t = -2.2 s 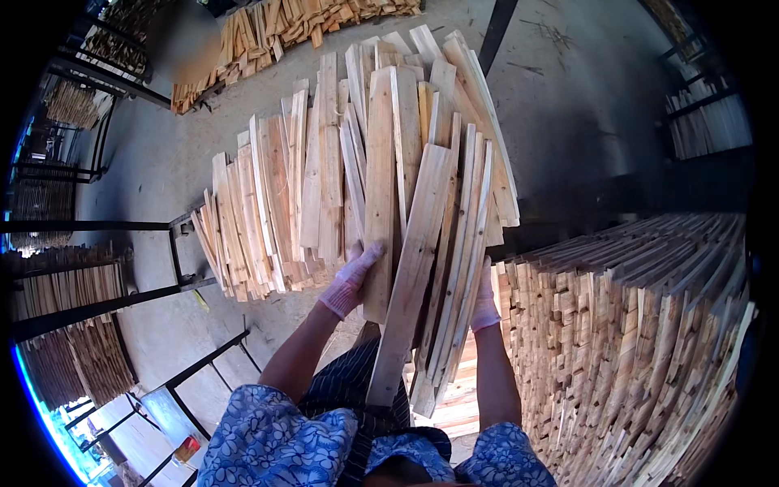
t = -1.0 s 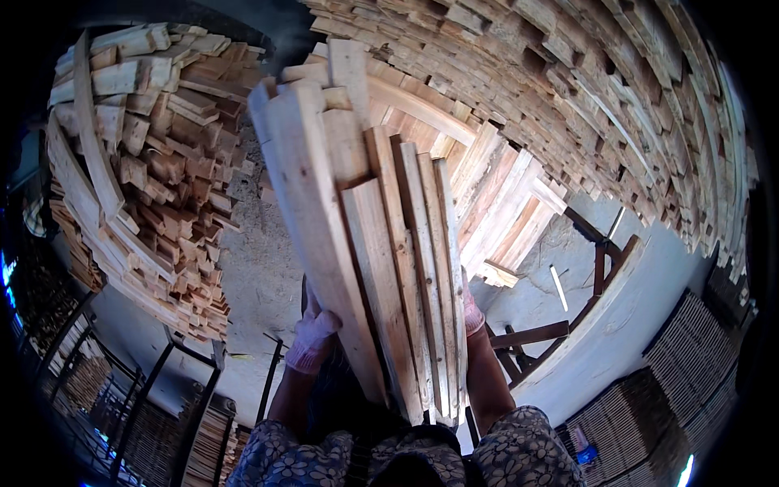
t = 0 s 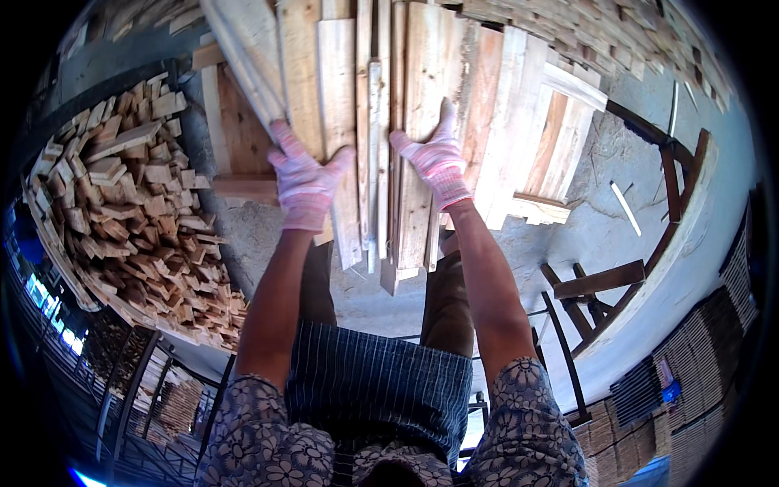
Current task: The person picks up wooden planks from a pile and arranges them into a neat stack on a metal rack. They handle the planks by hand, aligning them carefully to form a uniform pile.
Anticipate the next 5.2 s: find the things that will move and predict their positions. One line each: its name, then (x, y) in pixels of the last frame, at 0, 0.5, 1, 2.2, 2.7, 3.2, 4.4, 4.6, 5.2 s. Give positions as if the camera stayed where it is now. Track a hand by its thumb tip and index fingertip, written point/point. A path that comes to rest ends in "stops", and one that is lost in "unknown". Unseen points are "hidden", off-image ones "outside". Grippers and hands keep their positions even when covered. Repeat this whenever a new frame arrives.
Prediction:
bundle of pale wooden planks: (365, 128) (404, 132) (382, 136) (373, 143) (383, 130) (383, 130) (377, 129) (376, 132) (378, 117)
pair of short wooden slats: hidden hidden hidden (433, 148) (439, 143) (565, 167) (372, 157) (385, 175) (449, 102)
left hand: (348, 153)/(267, 124) (321, 157)/(250, 131) (321, 157)/(258, 128) (441, 222)/(431, 192) (434, 209)/(414, 190) (535, 204)/(525, 162) (380, 221)/(347, 183) (403, 226)/(369, 190) (455, 141)/(422, 104)
right hand: (392, 134)/(446, 106) (545, 143)/(569, 137) (531, 133)/(552, 128) (440, 132)/(451, 132) (566, 151)/(567, 149) (565, 139)/(558, 134) (396, 128)/(441, 94) (434, 123)/(454, 113) (498, 161)/(525, 135)

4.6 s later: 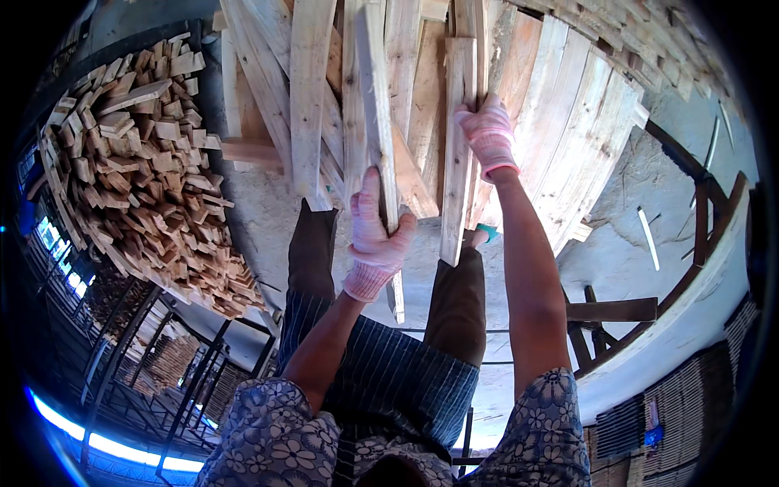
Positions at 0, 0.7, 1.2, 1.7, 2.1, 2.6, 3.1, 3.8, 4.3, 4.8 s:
bundle of pale wooden planks: (389, 110) (391, 93) (391, 93) (391, 93) (391, 93) (391, 93) (391, 93) (325, 96) (300, 103) (277, 111)
pair of short wooden slats: (381, 152) (459, 84) (475, 105) (493, 255) (493, 246) (506, 285) (525, 223) (509, 210) (505, 205) (505, 205)
narrow tan wooden slat: hidden hidden hidden hidden hidden hidden hidden (363, 157) (387, 191) (447, 152)
left hand: (403, 214)/(370, 169) (477, 132)/(446, 87) (495, 136)/(456, 95) (507, 265)/(503, 253) (487, 244)/(491, 238) (505, 283)/(511, 277) (439, 195)/(435, 170) (362, 195)/(372, 193) (351, 236)/(353, 216) (274, 138)/(236, 106)
right hand: (456, 109)/(480, 102) (522, 161)/(554, 138) (537, 128)/(559, 99) (608, 166)/(623, 150) (601, 154)/(618, 136) (557, 220)/(567, 187) (538, 230)/(520, 213) (520, 222)/(503, 202) (345, 175)/(373, 135) (412, 220)/(446, 166)

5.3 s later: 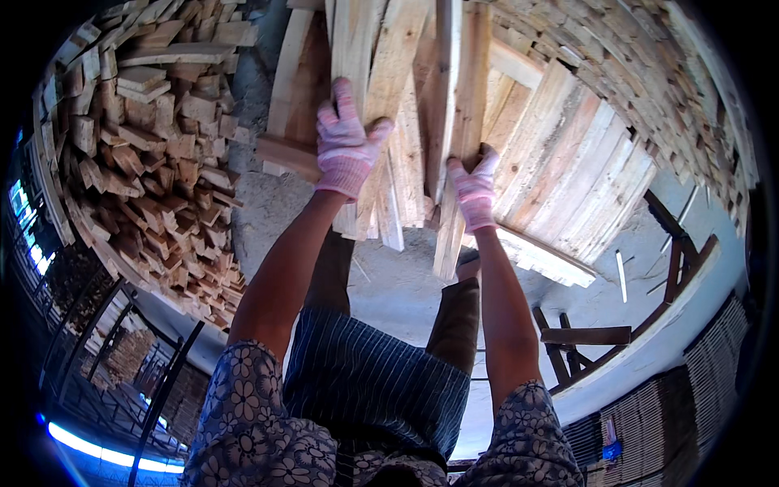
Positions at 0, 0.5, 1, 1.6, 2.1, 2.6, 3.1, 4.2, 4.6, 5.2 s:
bundle of pale wooden planks: (371, 110) (369, 112) (354, 105) (357, 106) (360, 115) (365, 116) (517, 176) stops
narrow tan wooden slat: (465, 146) (562, 154) (549, 144) (572, 130) (570, 121) (587, 136) stops
pale wooden plank: hidden hidden hidden hidden hidden hidden (378, 103) (299, 74) (295, 61) (289, 78)
narrow pale wooden plank: hidden hidden hidden hidden hidden hidden hidden (421, 117) (389, 92) (301, 73)
left hand: (387, 124)/(336, 80) (367, 123)/(316, 84) (345, 119)/(290, 83) (352, 122)/(295, 85) (353, 118)/(301, 88) (342, 111)/(343, 105) (506, 197)/(478, 162) (317, 102)/(284, 89) (312, 72)/(281, 61) (298, 55)/(291, 55)
right hand: (455, 160)/(483, 145) (591, 177)/(587, 160) (562, 148)/(553, 122) (586, 142)/(578, 115) (546, 132)/(543, 97) (374, 120)/(409, 93) (516, 218)/(539, 207) (405, 151)/(460, 121) (366, 120)/(423, 97) (298, 88)/(331, 62)

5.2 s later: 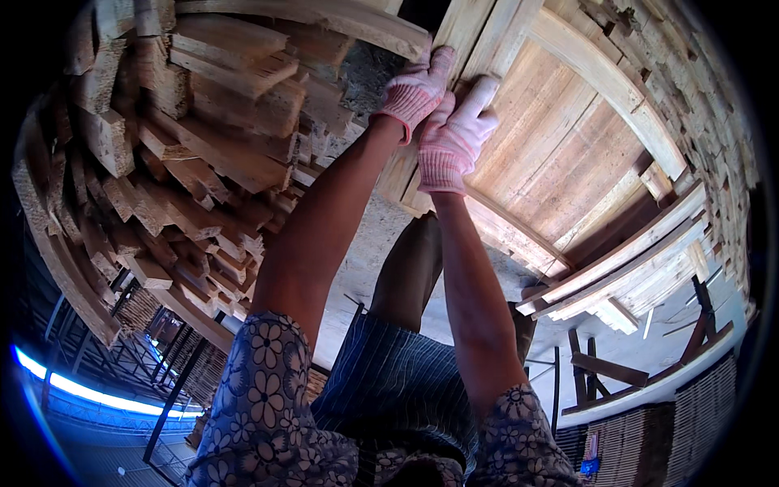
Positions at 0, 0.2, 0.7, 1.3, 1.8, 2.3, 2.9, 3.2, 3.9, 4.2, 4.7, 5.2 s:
bundle of pale wooden planks: (623, 256) (623, 256) (623, 256) (623, 256) (627, 256) (646, 250) (646, 250) (623, 257) (614, 277) (599, 263) (534, 150) (542, 148)
pale wooden plank: (432, 79) (435, 64) (437, 59) (435, 77) stops
knotty wooden plank: hidden hidden hidden (665, 253) (636, 276) (576, 156) (489, 123) stops
left hand: (449, 53)/(424, 43) (443, 54)/(417, 43) (440, 56)/(404, 43) (410, 59)/(381, 42) (415, 48)/(389, 35) (431, 64)/(400, 39) (410, 70)/(401, 52) (428, 48)/(392, 33) (407, 56)/(382, 38) (421, 57)/(387, 37) (442, 56)/(411, 39) (482, 16)/(443, 11)
right hand: (447, 98)/(496, 82) (441, 100)/(491, 82) (542, 56)/(564, 18) (580, 100)/(592, 62) (635, 263)/(651, 272) (545, 138)/(593, 146) (518, 154)/(546, 130) (625, 258)/(629, 264) (603, 267)/(644, 272) (581, 251)/(626, 252) (513, 134)/(572, 124) (564, 143)/(586, 129)

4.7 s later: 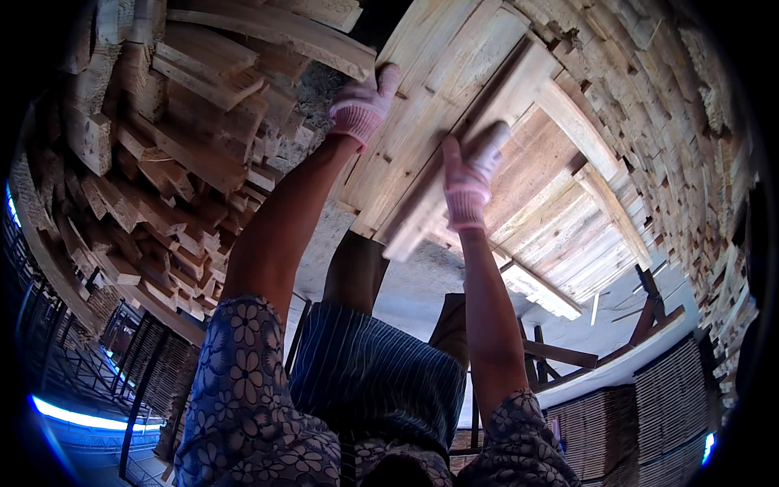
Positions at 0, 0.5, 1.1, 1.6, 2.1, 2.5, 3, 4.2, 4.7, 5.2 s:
bundle of pale wooden planks: (469, 152) (480, 149) (436, 157) stops
thin wooden plank: hidden hidden (275, 34) (514, 211) (471, 158) (449, 172) (475, 160) stops
small bundle of wooden planks: hidden hidden hidden hidden hidden (57, 200) (61, 180) (302, 285) (582, 296) (562, 230)
left hand: (390, 66)/(363, 47) (432, 30)/(396, 22) (396, 300)/(388, 276) (124, 330)/(84, 333) (133, 260)/(116, 246) (133, 239)/(116, 230) (95, 227)/(91, 212) (405, 392)/(343, 332) (546, 342)/(546, 299) (475, 255)/(464, 236)
right hand: (451, 137)/(509, 128) (502, 144)/(523, 132) (329, 88)/(349, 43) (457, 290)/(492, 276) (467, 169)/(498, 156) (467, 137)/(509, 118) unknown

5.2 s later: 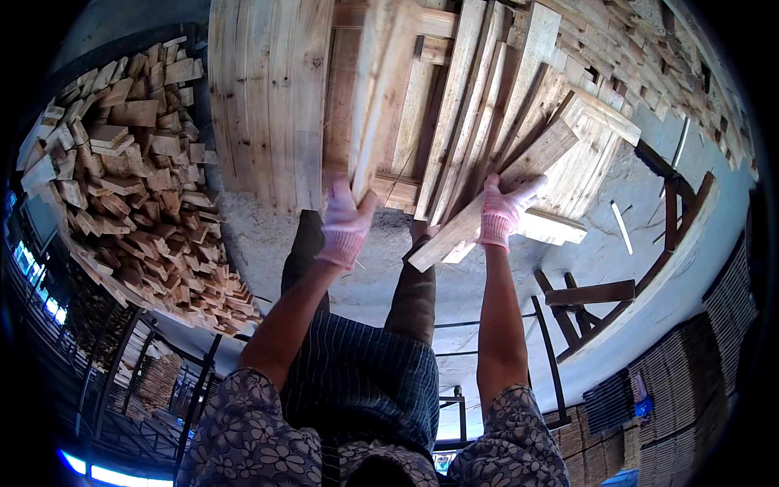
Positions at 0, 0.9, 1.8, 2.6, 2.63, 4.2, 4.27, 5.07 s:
small bundle of wooden planks: (487, 134) (468, 129) (488, 126) (523, 142) (523, 148) (437, 109) stops
left hand: (375, 195)/(354, 180) (354, 107)/(353, 74) (335, 102)/(307, 62) (413, 132)/(404, 126) (408, 128)/(399, 124) (233, 54)/(232, 63) (229, 56)/(224, 64) (237, 133)/(240, 134)
right hand: (491, 175)/(544, 176) (440, 143)/(495, 124) (491, 126)/(545, 113) (525, 127)/(572, 116) (524, 132)/(569, 121) (472, 96)/(484, 82) (473, 92)/(481, 77) (463, 117)/(488, 110)

